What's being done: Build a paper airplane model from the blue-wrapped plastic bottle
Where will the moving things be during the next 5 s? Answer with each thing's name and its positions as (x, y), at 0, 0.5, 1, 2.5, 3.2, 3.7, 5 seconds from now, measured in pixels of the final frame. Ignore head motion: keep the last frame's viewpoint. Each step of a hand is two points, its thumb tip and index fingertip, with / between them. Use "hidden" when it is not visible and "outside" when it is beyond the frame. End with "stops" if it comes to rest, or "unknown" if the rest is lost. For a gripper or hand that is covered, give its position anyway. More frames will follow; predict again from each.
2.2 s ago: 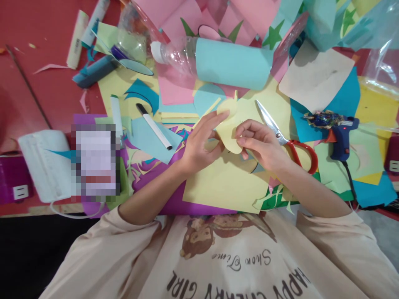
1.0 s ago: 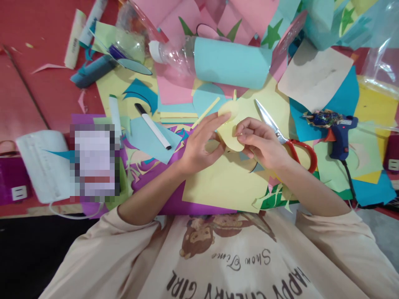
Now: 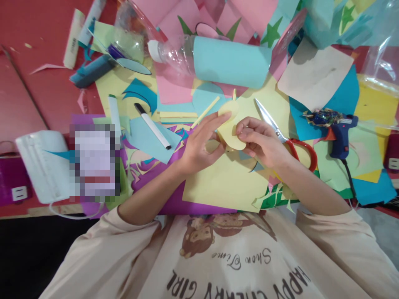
small rounded yellow paper cutout: (231, 125) (231, 125) (229, 124) (230, 129) (232, 133) (231, 134) (230, 141)
left hand: (228, 146)/(230, 116) (228, 144)/(233, 115) (224, 145)/(218, 111) (223, 136)/(222, 126) (225, 133)/(226, 130) (225, 130)/(222, 132) (233, 139)/(225, 142)
right hand: (238, 134)/(239, 135) (238, 134)/(240, 134) (235, 131)/(241, 125) (250, 130)/(241, 128) (244, 132)/(236, 134) (244, 130)/(239, 131) (231, 139)/(233, 144)

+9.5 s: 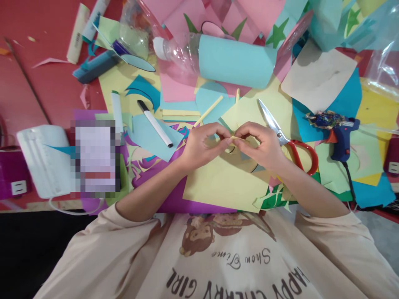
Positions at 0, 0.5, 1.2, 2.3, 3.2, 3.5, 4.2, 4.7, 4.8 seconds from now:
small rounded yellow paper cutout: (234, 139) (233, 140) (232, 139) (235, 135) (239, 134) (240, 134) (234, 143) (228, 144) (224, 140)
left hand: (236, 140)/(228, 144) (233, 139)/(228, 142) (231, 134)/(225, 137) (230, 134)/(224, 140) (231, 136)/(225, 141) (229, 128)/(226, 134) (222, 118)/(216, 129) (188, 97)/(192, 113) (193, 98)/(194, 111)
right hand: (232, 140)/(238, 144) (232, 141)/(237, 147) (232, 138)/(238, 145) (237, 133)/(243, 139) (241, 127)/(246, 136) (242, 129)/(247, 137) (236, 141)/(241, 147) (227, 147)/(225, 141) (227, 149)/(220, 136)

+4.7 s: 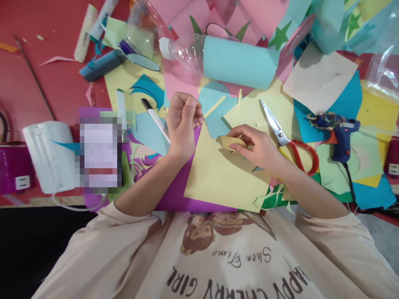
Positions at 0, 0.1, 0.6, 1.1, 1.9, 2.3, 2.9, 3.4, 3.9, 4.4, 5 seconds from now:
small rounded yellow paper cutout: (230, 143) (226, 139) (212, 144) (212, 144) (212, 144) hidden hidden hidden hidden hidden hidden
pale yellow paper sheet: (256, 114) (256, 114) (256, 114) (256, 114) (258, 110) (255, 109) (248, 111) (218, 136) (204, 151) (214, 154) (230, 151)
left hand: (193, 96)/(195, 112) (198, 97)/(197, 110) (185, 92)/(193, 109) (185, 90)/(187, 109) (207, 103)/(206, 120) (239, 142)/(250, 124) (224, 120)/(240, 119) (144, 99)/(165, 100) (189, 120)/(181, 108) (195, 123)/(180, 92) (207, 160)/(220, 153)
right hand: (229, 146)/(227, 140) (229, 147)/(222, 135) (236, 143)/(222, 137) (237, 137)/(229, 132) (243, 133)/(232, 136) (249, 126)/(245, 132) (246, 127)/(245, 95) (249, 124)/(250, 95) (252, 123)/(244, 111) (254, 124)/(249, 118) (264, 119)/(260, 117)

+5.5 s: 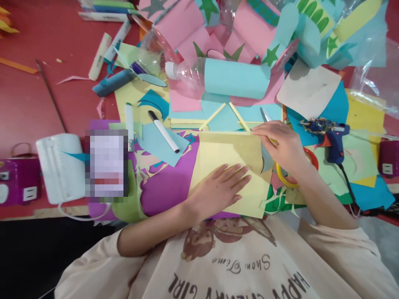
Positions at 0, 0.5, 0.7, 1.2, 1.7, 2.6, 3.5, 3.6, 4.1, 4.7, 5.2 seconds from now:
pale yellow paper sheet: (228, 159) (232, 166) stops
left hand: (240, 195)/(249, 177) (235, 175)/(242, 152) (235, 174)/(238, 151) (236, 174)/(234, 150) (235, 174)/(233, 149) (236, 174)/(234, 150) (234, 172)/(235, 149) (234, 172)/(235, 148) (235, 172)/(235, 149) stops
right hand: (263, 134)/(249, 137) (260, 147)/(249, 147) (259, 149)/(247, 147) (252, 158)/(244, 145) (252, 160)/(245, 147) (248, 168)/(248, 151) (239, 158)/(235, 142) (240, 159)/(235, 143) (242, 160)/(235, 145) (241, 159)/(234, 143) (241, 155)/(233, 137)

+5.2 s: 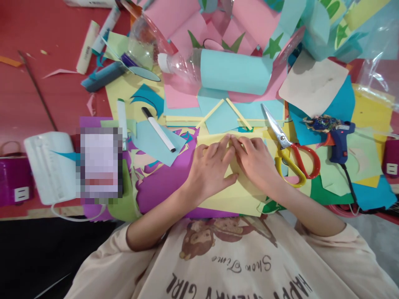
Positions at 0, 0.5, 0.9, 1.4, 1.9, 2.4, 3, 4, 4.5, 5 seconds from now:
pale yellow paper sheet: (232, 167) (232, 166) (232, 166) (231, 166) (231, 165) (232, 164) (229, 122) (205, 79) (210, 80) (214, 82)
scissors with red and yellow handles: (285, 143) (285, 143) (285, 143) (285, 143) (285, 143) (286, 144) (287, 142) (332, 152) (304, 166) (277, 175)
left hand: (232, 170)/(232, 149) (231, 168)/(232, 147) (227, 165)/(228, 149) (212, 162)/(208, 147) (209, 163)/(204, 147) (221, 151)/(222, 132) (194, 110)/(190, 121) (197, 121)/(195, 108) (202, 125)/(198, 113) (206, 128)/(201, 115)
right hand: (240, 154)/(232, 136) (241, 152)/(231, 134) (248, 148)/(240, 134) (256, 148)/(249, 133) (266, 148)/(260, 133) (295, 169)/(299, 149) (286, 161)/(294, 139) (315, 168)/(316, 158) (328, 172)/(287, 172) (286, 192)/(268, 176)

